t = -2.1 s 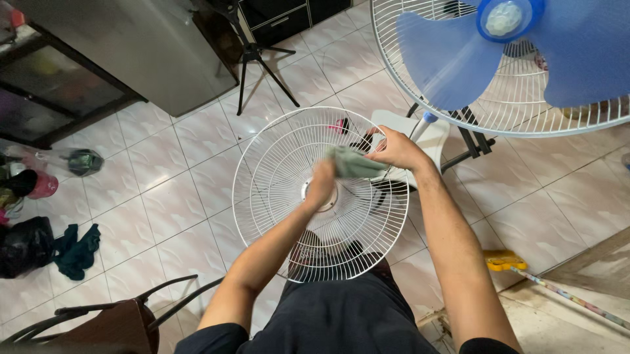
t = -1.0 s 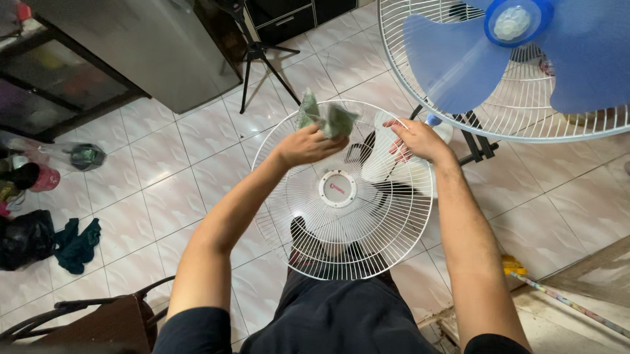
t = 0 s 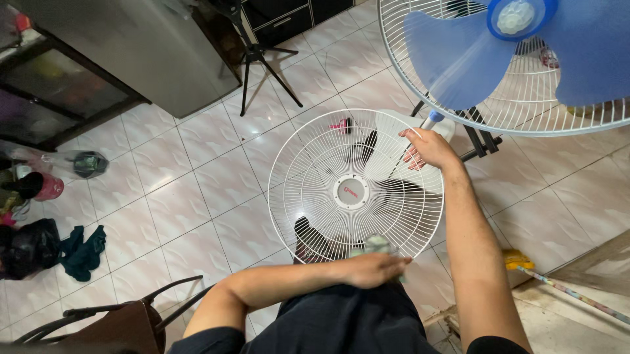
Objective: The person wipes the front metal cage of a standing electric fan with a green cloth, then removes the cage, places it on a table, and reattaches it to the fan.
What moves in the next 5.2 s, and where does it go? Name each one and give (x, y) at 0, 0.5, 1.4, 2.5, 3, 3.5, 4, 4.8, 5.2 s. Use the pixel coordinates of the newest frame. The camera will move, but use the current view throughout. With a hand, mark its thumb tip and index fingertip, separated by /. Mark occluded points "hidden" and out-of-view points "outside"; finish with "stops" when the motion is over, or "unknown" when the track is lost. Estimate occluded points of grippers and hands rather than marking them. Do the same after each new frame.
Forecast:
green cloth: (377, 251) (337, 236) (354, 175) (346, 112) (346, 154) (349, 172) (345, 192) (350, 184) (373, 194)
left hand: (407, 268)/(414, 259) (322, 250)/(340, 251) (358, 207)/(378, 183) (333, 137)/(335, 125) (335, 161)/(336, 156) (345, 186)/(359, 162) (357, 182)/(353, 190) (351, 195)/(347, 190) (370, 197)/(369, 183)

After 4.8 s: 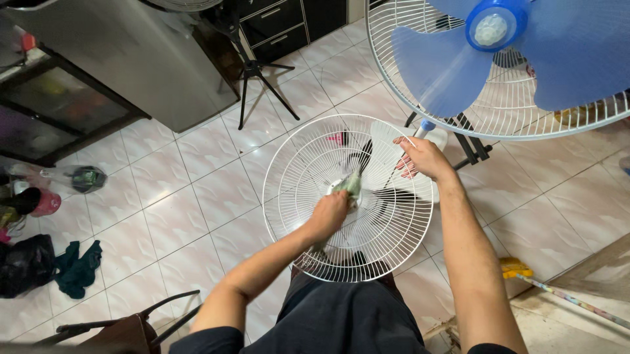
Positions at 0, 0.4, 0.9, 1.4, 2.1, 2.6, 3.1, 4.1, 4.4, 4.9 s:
white wire fan grille: (345, 197) (340, 195) (341, 193) (341, 193) (339, 193) (331, 193) (336, 190) (352, 195) stops
green cloth: (346, 192) (369, 202) (346, 185) (359, 245) (354, 181) (330, 133) (357, 150) (335, 226) (362, 144) (363, 262)
left hand: (348, 203)/(344, 198) (367, 204)/(365, 191) (327, 189)/(334, 182) (363, 255)/(361, 248) (346, 184)/(369, 176) (343, 142)/(352, 120) (344, 148)/(343, 151) (348, 212)/(338, 217) (372, 150)/(369, 149) (375, 278)/(374, 278)
right hand: (403, 143)/(393, 143) (400, 141)/(390, 140) (402, 137)/(392, 137) (403, 139)/(393, 138) (397, 137)/(387, 135) (391, 131)/(383, 133) (401, 123)/(386, 132) (415, 133)/(403, 138) (409, 130)/(397, 137) (416, 138)/(403, 142)

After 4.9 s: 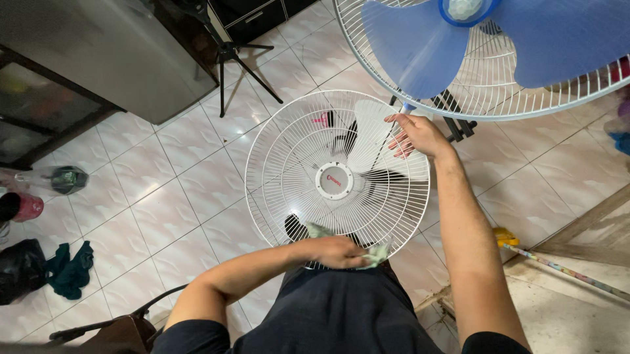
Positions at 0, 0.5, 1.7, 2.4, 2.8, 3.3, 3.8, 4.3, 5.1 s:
green cloth: (354, 247) (315, 118) (316, 126) (315, 258) (386, 229) (348, 171) (298, 127) (347, 185) (346, 177)
left hand: (367, 262)/(367, 261) (314, 136)/(311, 134) (304, 131)/(313, 128) (312, 261)/(323, 257) (385, 224)/(391, 210) (331, 191)/(353, 173) (297, 158)/(310, 140) (321, 151)/(317, 117) (296, 112)/(284, 130)
right hand: (398, 116)/(386, 122) (398, 114)/(386, 120) (387, 119)/(377, 124) (394, 122)/(383, 127) (390, 120)/(379, 125) (392, 124)/(383, 128) (394, 124)/(383, 128) (402, 120)/(388, 126) (334, 189)/(337, 179)

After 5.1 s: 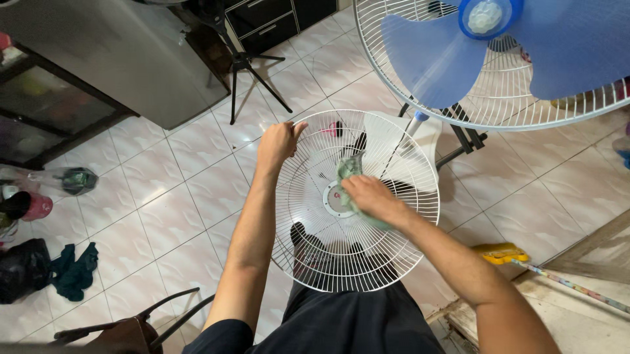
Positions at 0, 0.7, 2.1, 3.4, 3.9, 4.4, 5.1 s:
green cloth: (354, 187) (318, 165) (326, 150) (387, 140) (369, 203) (321, 215) (367, 140)
right hand: (342, 199)/(345, 189) (340, 162)/(328, 144) (312, 155)/(306, 154) (390, 144)/(387, 139) (366, 181)/(362, 178) (281, 220)/(279, 225) (359, 160)/(373, 131)

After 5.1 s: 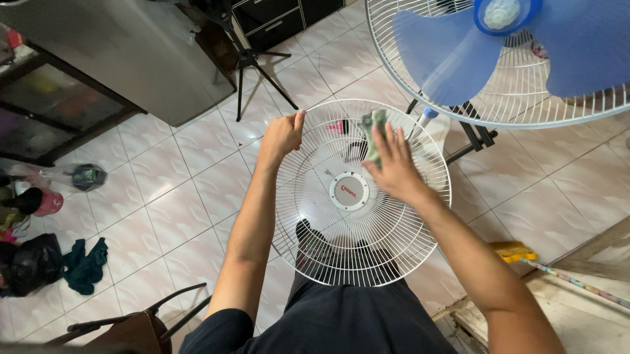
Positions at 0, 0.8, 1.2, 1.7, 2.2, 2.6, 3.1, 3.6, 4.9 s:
white wire fan grille: (350, 192) (343, 187) (327, 160) (333, 149) (308, 172) (310, 172) (301, 129) (283, 148) (295, 144)
green cloth: (375, 136) (374, 135) (370, 140) (345, 158) (340, 114) (346, 106) (358, 169) (336, 218) (344, 154)
left hand: (303, 110)/(303, 129) (291, 112)/(286, 132) (262, 104)/(261, 121) (268, 135)/(265, 144) (268, 146)/(254, 154) (268, 141)/(253, 150) (214, 157)/(229, 159) (200, 165)/(214, 170) (206, 144)/(223, 145)
right hand: (367, 156)/(380, 127) (378, 157)/(364, 150) (369, 168)/(350, 154) (331, 168)/(327, 152) (329, 143)/(322, 120) (367, 126)/(362, 115) (363, 166)/(367, 165) (339, 197)/(337, 208) (372, 159)/(363, 148)

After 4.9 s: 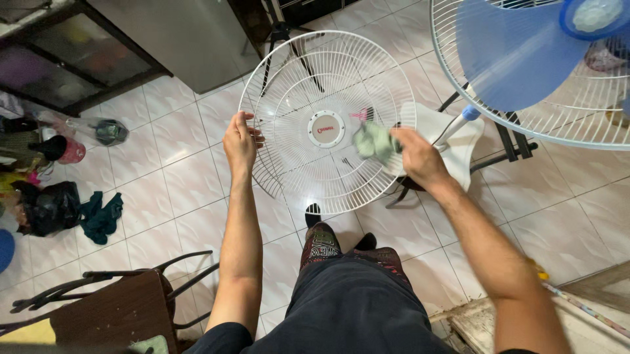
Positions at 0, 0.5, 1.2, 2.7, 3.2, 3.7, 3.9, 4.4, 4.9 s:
white wire fan grille: (326, 126) (339, 151) (358, 162) (340, 137) (347, 142) (343, 135) (335, 146) (316, 146) (324, 149)
green cloth: (375, 143) (311, 180) (343, 102) (386, 162) (350, 128) (327, 157) (349, 138) (362, 112) (367, 131)
left hand: (239, 113)/(254, 117) (263, 118)/(273, 123) (283, 119)/(293, 125) (258, 109)/(270, 114) (269, 111)/(279, 118) (273, 119)/(278, 119) (279, 131)/(275, 125) (297, 132)/(293, 125) (296, 131)/(278, 123)
right hand: (403, 152)/(396, 139) (327, 180)/(318, 170) (343, 123)/(336, 111) (376, 171)/(372, 158) (354, 147)/(351, 129) (332, 147)/(335, 135) (356, 126)/(363, 113) (364, 129)/(362, 115) (367, 148)/(369, 133)

